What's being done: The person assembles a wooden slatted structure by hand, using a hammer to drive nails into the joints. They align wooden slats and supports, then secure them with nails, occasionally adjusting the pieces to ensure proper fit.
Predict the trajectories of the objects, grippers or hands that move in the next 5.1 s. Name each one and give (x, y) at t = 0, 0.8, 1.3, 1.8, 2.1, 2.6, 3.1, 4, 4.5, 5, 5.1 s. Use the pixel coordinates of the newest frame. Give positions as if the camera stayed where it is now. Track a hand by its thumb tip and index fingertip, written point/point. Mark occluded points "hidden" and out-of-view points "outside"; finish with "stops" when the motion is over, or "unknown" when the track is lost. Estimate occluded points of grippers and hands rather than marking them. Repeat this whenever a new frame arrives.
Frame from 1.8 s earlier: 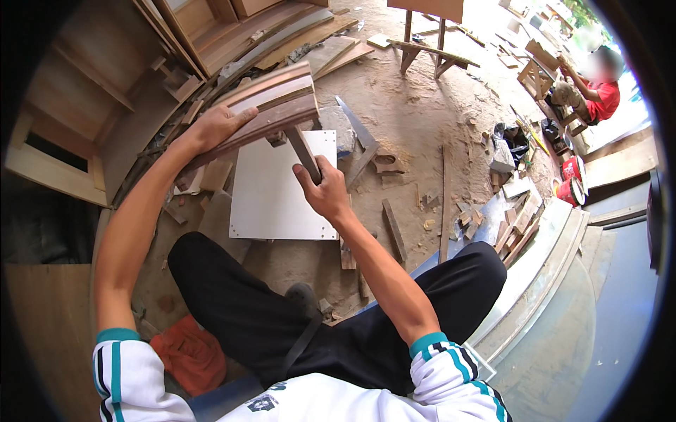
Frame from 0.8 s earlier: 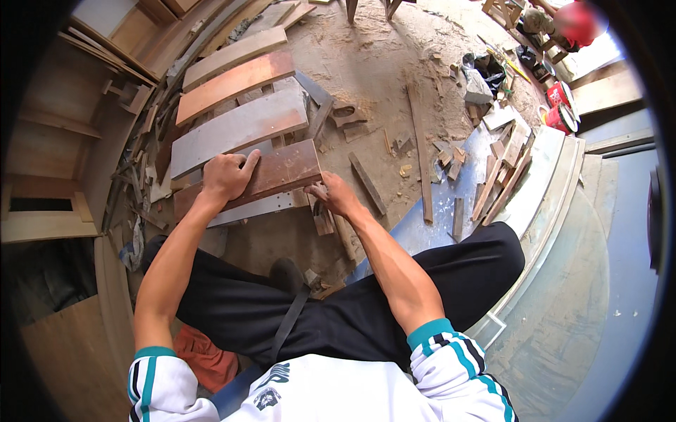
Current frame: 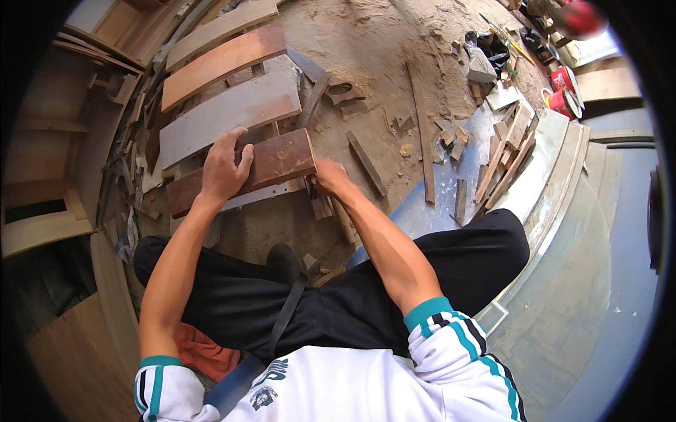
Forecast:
small metal nails: hidden hidden hidden hidden hidden hidden hidden hidden (398, 14) (323, 114) (319, 122)
left hand: (249, 147)/(244, 133) (283, 163)/(270, 136) (279, 149)/(271, 141) (276, 155)/(303, 136) (315, 175)/(321, 162) (352, 173)/(314, 171) (332, 172)/(312, 169) (343, 163)/(335, 159) (353, 145)/(348, 136) (303, 94)/(319, 108) (302, 91)/(317, 110)
right hand: (313, 176)/(309, 162) (312, 178)/(308, 165) (322, 178)/(325, 167) (356, 172)/(362, 166) (368, 182)/(375, 180) (417, 133)/(424, 130) (487, 87)/(485, 88) (485, 63)/(483, 67) (404, 10)/(392, 8) (319, 117)/(321, 119) (317, 124)/(321, 126)

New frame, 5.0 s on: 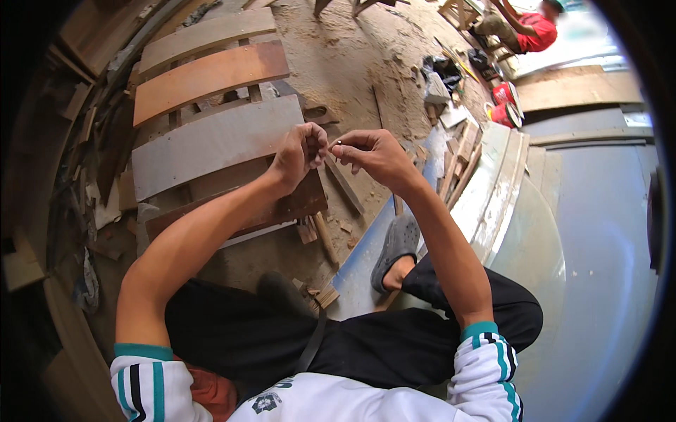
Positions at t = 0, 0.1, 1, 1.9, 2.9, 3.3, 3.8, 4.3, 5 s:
slatted wooden structure: (217, 135) (217, 135) (216, 133) (207, 103) (207, 107) (210, 115) (212, 127) (211, 134) (212, 133)
small metal nails: (331, 146) (327, 153) (306, 165) hidden hidden hidden hidden hidden hidden
left hand: (306, 123)/(322, 138) (306, 120)/(320, 140) (263, 221)/(267, 168) (195, 159)/(211, 101) (209, 163)/(232, 106) (261, 176)/(253, 126) (267, 204)/(263, 154) (281, 213)/(265, 164) (290, 209)/(286, 169)
right hand: (334, 150)/(331, 151) (332, 156)/(330, 157) (311, 165)/(305, 167) (271, 165)/(262, 157) (288, 134)/(279, 134) (330, 124)/(322, 129) (305, 152)/(301, 154) (300, 169)/(294, 177) (328, 153)/(322, 150)

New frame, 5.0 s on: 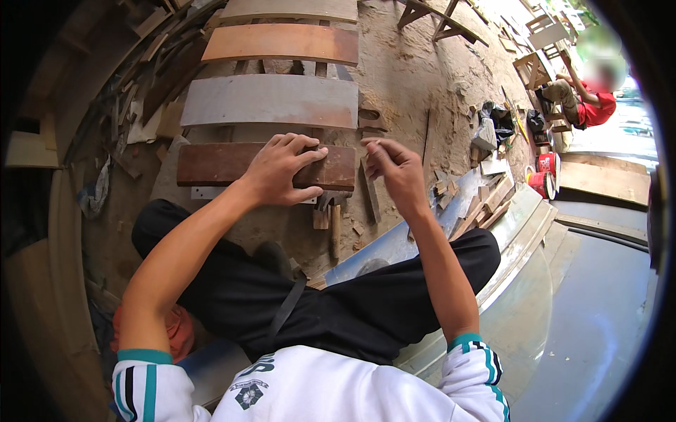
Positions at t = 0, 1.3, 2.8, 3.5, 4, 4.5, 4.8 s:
slatted wooden structure: (271, 95) (291, 101) (298, 96) (291, 94) (282, 95) stops
thin small wooden stick: (399, 155) (399, 155) (399, 155) (414, 161) (318, 207) (324, 202) (322, 199)
left hand: (316, 188)/(327, 151) (307, 163)/(317, 156) (318, 155)/(322, 152) (313, 150)/(319, 148) (317, 163)/(305, 168) (315, 156)/(318, 150) (314, 155)/(319, 147)
right hand: (369, 150)/(364, 146) (340, 148)/(338, 139) (389, 163)/(391, 165) (410, 166)/(416, 167) (318, 219)/(315, 215) (324, 203)/(321, 200) (322, 200)/(320, 192)

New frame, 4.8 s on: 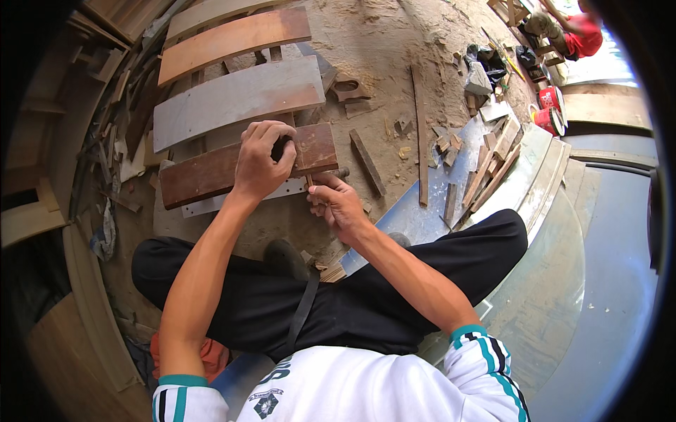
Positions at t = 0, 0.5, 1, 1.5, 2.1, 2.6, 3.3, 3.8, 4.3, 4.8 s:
thin small wooden stick: (311, 186) (312, 190) (313, 190) (313, 192) (314, 192) (314, 198) (313, 178) (312, 178) (332, 167) (340, 158)
right hand: (312, 187)/(309, 178) (314, 184)/(313, 178) (317, 181)/(317, 179) (316, 182)/(316, 182) (316, 177)/(317, 176) (317, 195)/(316, 196) (316, 179)/(316, 180) (315, 180)/(315, 182) (335, 174)/(334, 175) (346, 169)/(350, 171)

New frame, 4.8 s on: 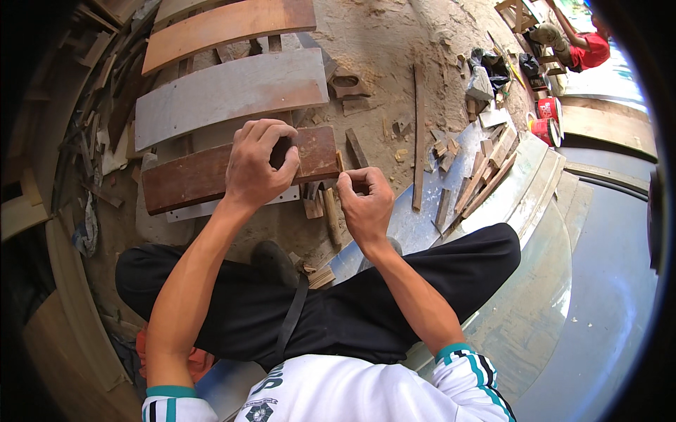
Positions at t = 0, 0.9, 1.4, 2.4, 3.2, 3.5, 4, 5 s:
slatted wooden structure: (230, 88) (227, 88) (230, 87) (239, 83) (247, 83) (248, 82) (250, 82) (239, 84)
left hand: (289, 149)/(291, 135) (294, 150)/(295, 135) (293, 152)/(293, 136) (321, 160)/(314, 125) (328, 152)/(330, 128) (323, 149)/(324, 131) (322, 147)/(324, 133) (318, 151)/(317, 135)
right hand: (345, 176)/(348, 178) (344, 181)/(350, 184) (340, 183)/(346, 186) (335, 184)/(345, 188) stops

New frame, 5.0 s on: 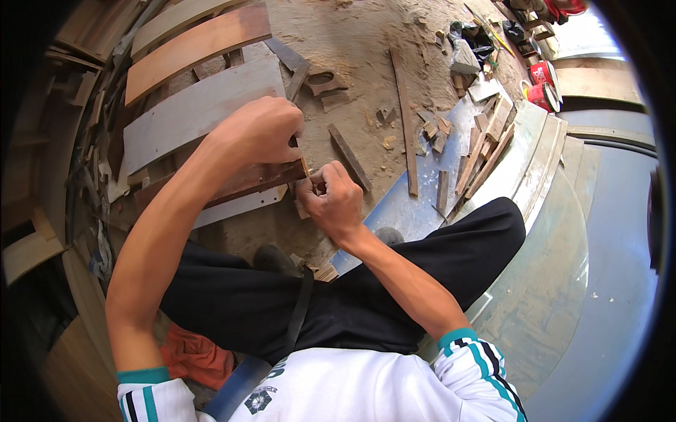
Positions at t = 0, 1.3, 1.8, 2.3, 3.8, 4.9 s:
thin small wooden stick: (306, 169) (318, 166) (298, 164) (323, 152) (291, 168) (289, 167)
left hand: (288, 151)/(287, 137) (264, 159)/(270, 130) (259, 166)/(248, 144) (259, 168)/(247, 145) (268, 172)/(249, 145) (260, 164)/(247, 144)
right hand: (308, 180)/(319, 184) (332, 174)/(334, 167) (319, 165)/(314, 157) (337, 162)/(333, 159) (313, 161)/(312, 163) (309, 159)/(309, 162)

